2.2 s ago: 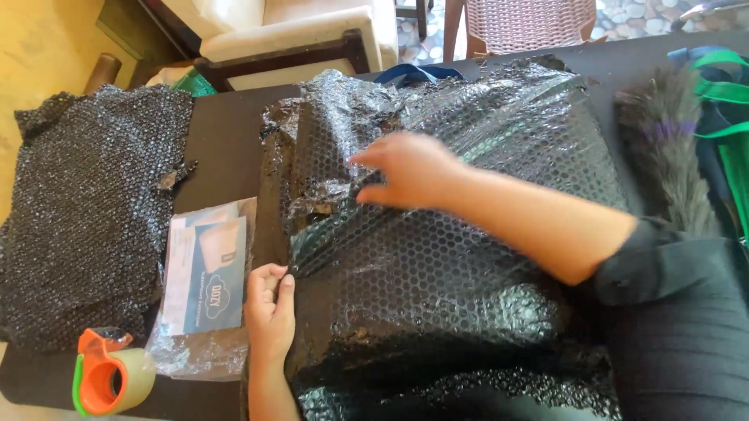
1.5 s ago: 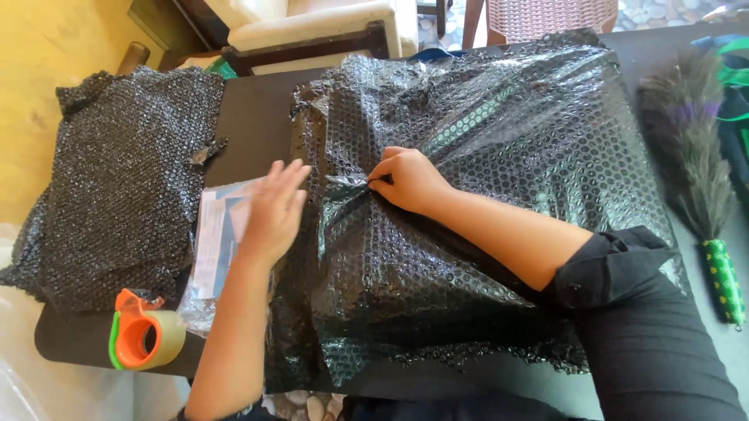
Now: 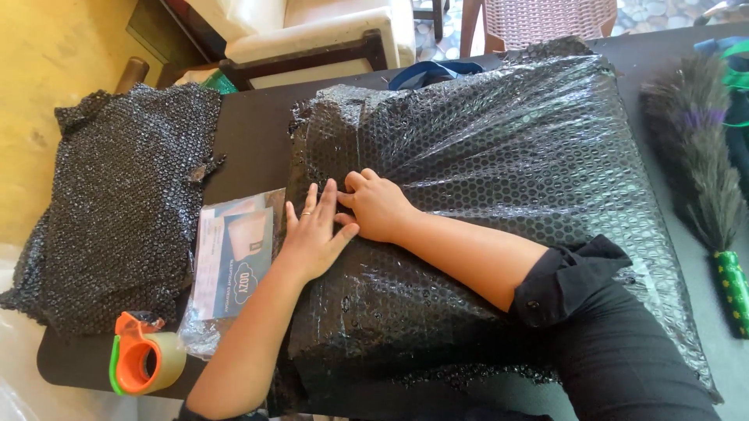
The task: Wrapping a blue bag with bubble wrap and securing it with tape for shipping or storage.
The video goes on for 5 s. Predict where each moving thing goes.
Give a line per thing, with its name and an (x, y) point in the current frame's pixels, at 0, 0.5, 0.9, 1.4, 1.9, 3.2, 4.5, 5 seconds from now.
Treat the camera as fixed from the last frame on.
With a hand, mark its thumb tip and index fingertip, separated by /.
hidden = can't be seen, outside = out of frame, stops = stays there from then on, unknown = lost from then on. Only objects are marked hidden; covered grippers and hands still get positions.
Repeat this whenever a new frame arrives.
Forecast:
blue bag in black bubble wrap: (480, 216) (486, 221) (491, 224) (487, 235) (534, 180) (450, 196) (448, 194) (454, 198)
left hand: (358, 226)/(337, 185) (368, 242)/(329, 188) (362, 230)/(329, 189) (346, 214)/(328, 188) (394, 175)/(372, 155) (438, 281)/(364, 268) (537, 343)/(499, 279) (488, 340)/(462, 295)
right hand: (342, 218)/(346, 201) (361, 236)/(350, 202) (368, 240)/(352, 193) (657, 300)/(683, 235) (696, 224)/(747, 168) outside/(492, 361) (623, 218)/(605, 167) (594, 246)/(641, 186)

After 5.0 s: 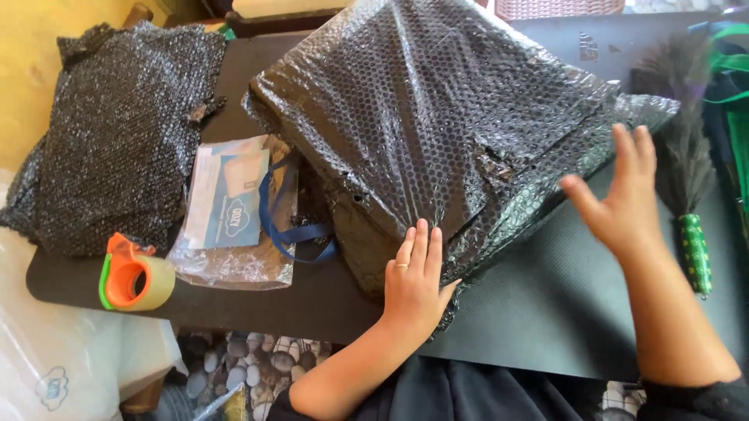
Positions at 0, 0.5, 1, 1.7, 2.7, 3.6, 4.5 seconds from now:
blue bag in black bubble wrap: (439, 140) (470, 132) (484, 133) (480, 131) (493, 134) (390, 148) (517, 142)
left hand: (458, 278)/(437, 231) (523, 290)/(534, 236) (340, 231)/(313, 168) (327, 196)/(315, 189) (378, 236)/(350, 187) (402, 316)/(367, 232) (315, 190)/(350, 161)
right hand: (562, 190)/(608, 134) (523, 274)/(537, 215) (644, 221)/(628, 176) (619, 189)/(621, 191) (670, 186)/(671, 162) (493, 280)/(480, 242) (484, 285)/(503, 245)

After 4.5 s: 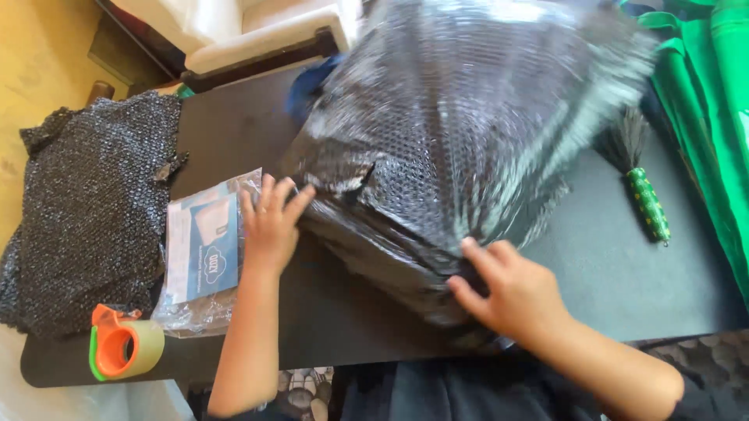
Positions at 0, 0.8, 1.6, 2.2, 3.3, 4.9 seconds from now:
blue bag in black bubble wrap: (456, 140) (475, 148) (486, 159) (488, 157) (486, 147) (438, 117)
left hand: (284, 224)/(310, 190) (423, 273)/(406, 206) (377, 225)/(383, 205) (378, 209)/(373, 225) (381, 220)/(376, 197) (301, 145)/(302, 129)
right hand: (454, 281)/(464, 240) (479, 142)/(490, 163) (418, 284)/(428, 280) (481, 319)/(480, 312) (461, 291)/(443, 269) (582, 111)/(586, 90)

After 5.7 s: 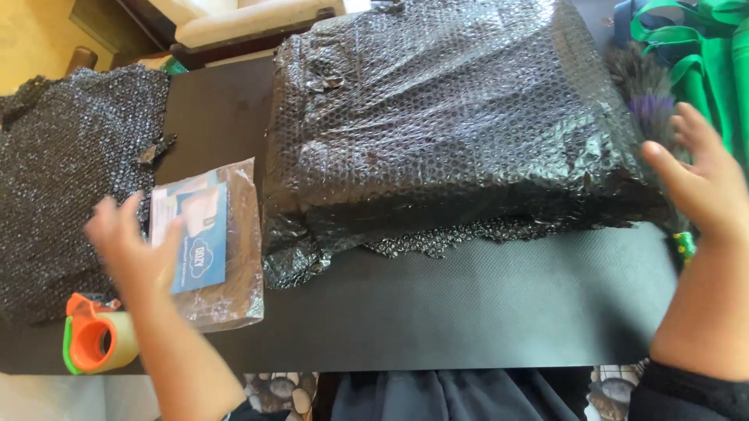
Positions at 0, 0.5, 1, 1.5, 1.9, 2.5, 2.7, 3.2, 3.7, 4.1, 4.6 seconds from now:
orange and green tape dispenser: (97, 337) (98, 330) (247, 313) (448, 285) (452, 290) (453, 289) (453, 291) (447, 284) (438, 282) (446, 290) (444, 301)
strip of clear tape: hidden hidden hidden hidden hidden hidden hidden hidden hidden (503, 294) (524, 261)
left hand: (179, 225)/(142, 198) (132, 325)/(53, 343) (210, 319)/(224, 277) (457, 342)/(422, 252) (458, 344)/(425, 252) (458, 346)/(424, 254) (457, 349)/(423, 256) (457, 334)/(437, 309) (437, 331)/(424, 315) (444, 342)/(414, 316) (426, 334)/(410, 321)

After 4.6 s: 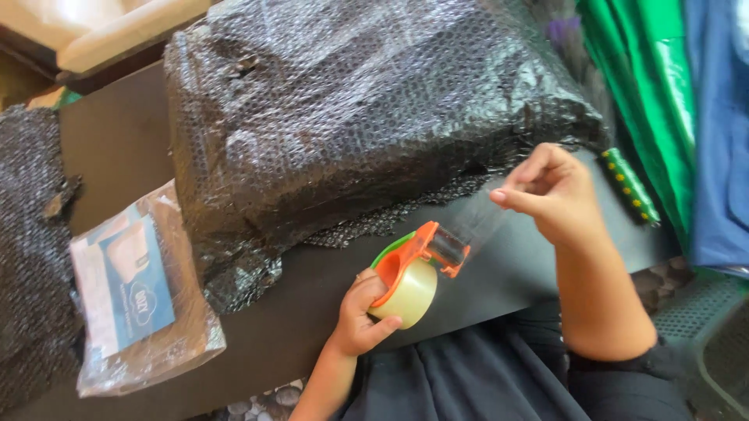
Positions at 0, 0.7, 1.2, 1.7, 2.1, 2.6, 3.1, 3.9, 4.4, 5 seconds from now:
orange and green tape dispenser: (410, 278) (413, 281) (411, 280) (410, 276) (411, 278) (406, 272) (421, 269) (427, 279) (428, 281) (256, 321)
strip of clear tape: (477, 218) (483, 219) (478, 218) (468, 224) (476, 227) (484, 227) (505, 307) (481, 219) (469, 241) (458, 228)
left hand: (398, 317)/(382, 307) (402, 324)/(399, 305) (403, 319)/(393, 305) (404, 322)/(383, 308) (406, 322)/(385, 311) (411, 313)/(384, 309) (422, 314)/(405, 303) (419, 328)/(396, 314) (418, 335)/(399, 316) (261, 380)/(250, 361)
right hand: (495, 196)/(529, 184) (492, 208)/(499, 186) (490, 210)/(494, 188) (486, 210)/(482, 196) (492, 205)/(495, 200) (507, 224)/(506, 225) (535, 324)/(513, 315) (483, 194)/(494, 190) (460, 221)/(466, 221) (484, 223)/(482, 217)

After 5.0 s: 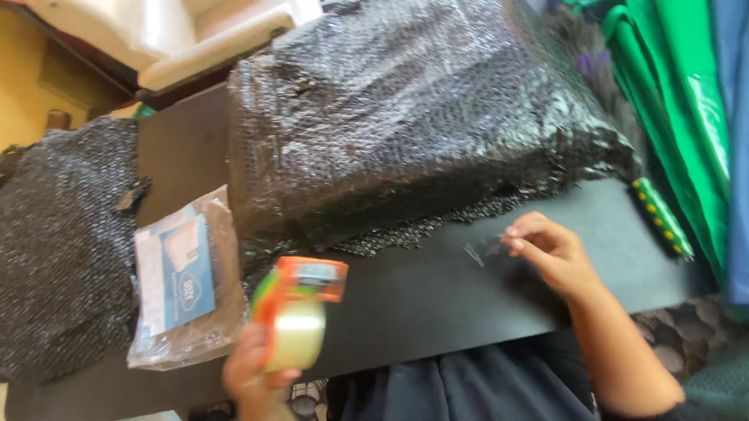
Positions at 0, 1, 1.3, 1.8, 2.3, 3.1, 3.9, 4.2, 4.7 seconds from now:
orange and green tape dispenser: (293, 316) (162, 326) stops
strip of clear tape: (487, 247) (311, 39) (324, 35) (292, 56) (284, 64) (276, 72) (260, 119) (264, 135) (269, 132)
left hand: (293, 370)/(284, 352) (264, 162)/(263, 134) (288, 164)/(297, 140) (269, 141)/(272, 134) (271, 122)/(256, 90) (276, 143)/(274, 123) (274, 142)/(256, 124) (276, 142)/(259, 128) (278, 146)/(262, 128)
right hand: (514, 243)/(511, 237) (353, 98)/(316, 31) (343, 98)/(329, 30) (316, 114)/(297, 48) (319, 118)/(291, 58) (306, 116)/(282, 66) (272, 114)/(276, 104) (274, 124)/(273, 115) (278, 136)/(279, 123)

